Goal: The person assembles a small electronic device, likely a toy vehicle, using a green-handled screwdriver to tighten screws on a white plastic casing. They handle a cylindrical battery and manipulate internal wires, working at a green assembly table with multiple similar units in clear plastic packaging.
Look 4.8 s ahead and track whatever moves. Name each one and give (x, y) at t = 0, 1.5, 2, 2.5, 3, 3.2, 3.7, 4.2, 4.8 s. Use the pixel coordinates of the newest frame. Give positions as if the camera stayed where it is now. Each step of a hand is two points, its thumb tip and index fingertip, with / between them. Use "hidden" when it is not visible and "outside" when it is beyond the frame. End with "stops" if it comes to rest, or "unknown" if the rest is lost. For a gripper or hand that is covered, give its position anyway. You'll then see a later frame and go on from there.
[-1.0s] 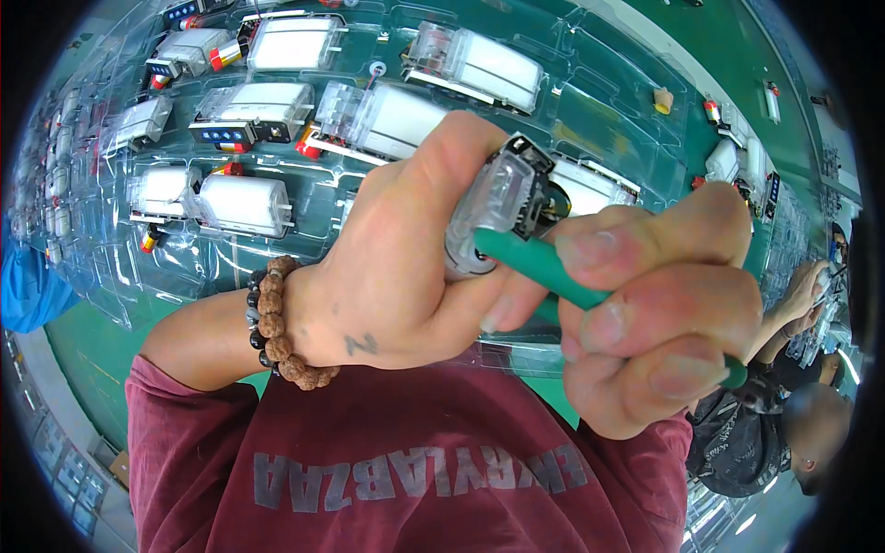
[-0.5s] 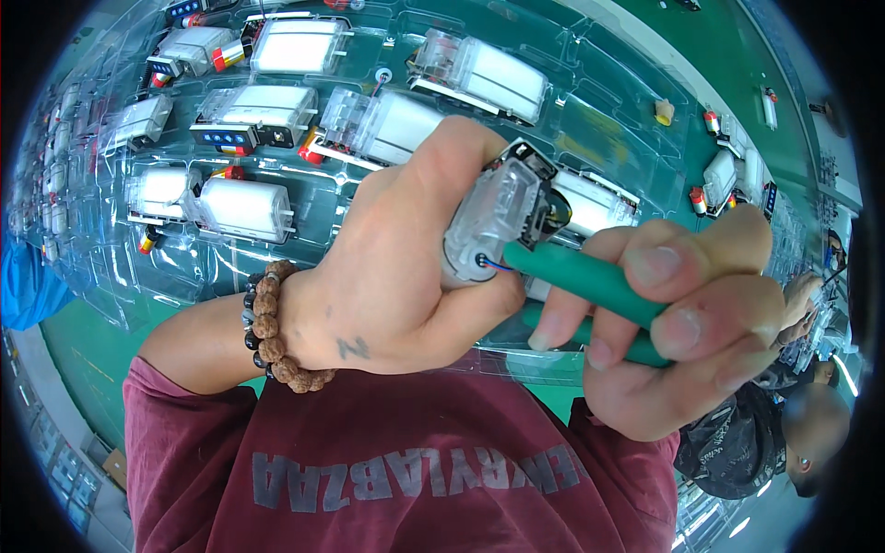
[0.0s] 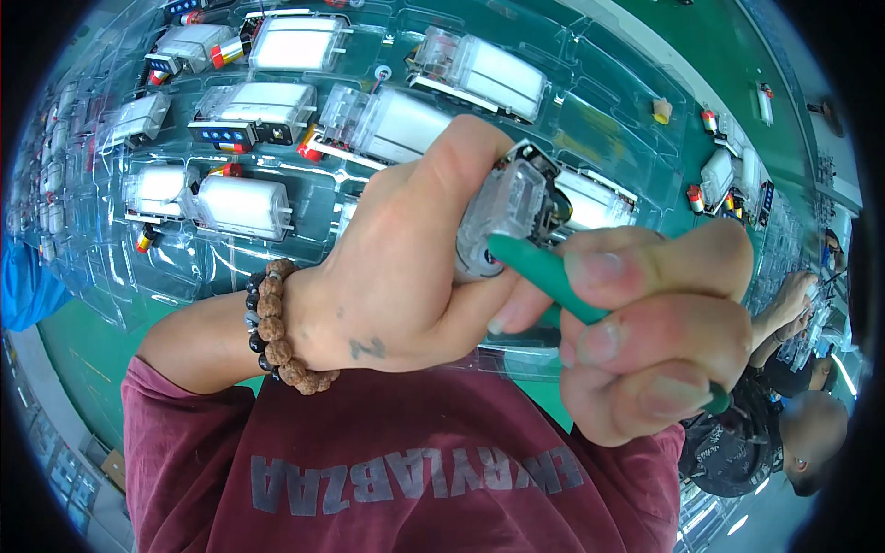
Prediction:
clear plastic electronic device: (507, 210) (482, 214) (498, 208) (507, 217) (498, 212) (499, 213) (485, 212) (490, 214) (495, 215)
green-handled pliers: (602, 312) (617, 343) (576, 334) (573, 332) (572, 319) (573, 328) (592, 310) (578, 313) (596, 321)
left hand: (518, 281)/(509, 150) (492, 217)/(516, 165) (503, 235)/(497, 148) (492, 231)/(506, 146) (535, 293)/(490, 142) (535, 314)/(490, 144) (524, 269)/(490, 142) (501, 256)/(495, 141) (519, 261)/(497, 147)
right hand: (704, 403)/(624, 335) (731, 425)/(666, 389) (596, 458)/(603, 379) (623, 438)/(620, 372) (626, 437)/(609, 359) (624, 407)/(600, 334) (660, 393)/(612, 315) (684, 419)/(626, 335) (701, 413)/(627, 328)

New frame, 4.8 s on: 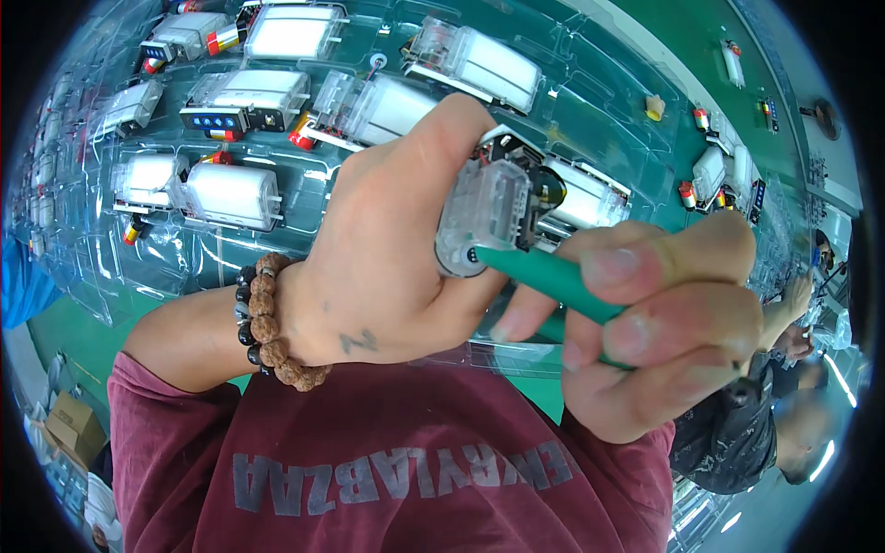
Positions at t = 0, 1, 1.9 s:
green-handled pliers: (603, 307) (574, 318) (628, 338)
left hand: (516, 252)/(493, 136) (520, 274)/(486, 135) (517, 249)/(499, 139)
right hand: (716, 398)/(635, 314) (685, 413)/(601, 326) (703, 378)/(594, 317)

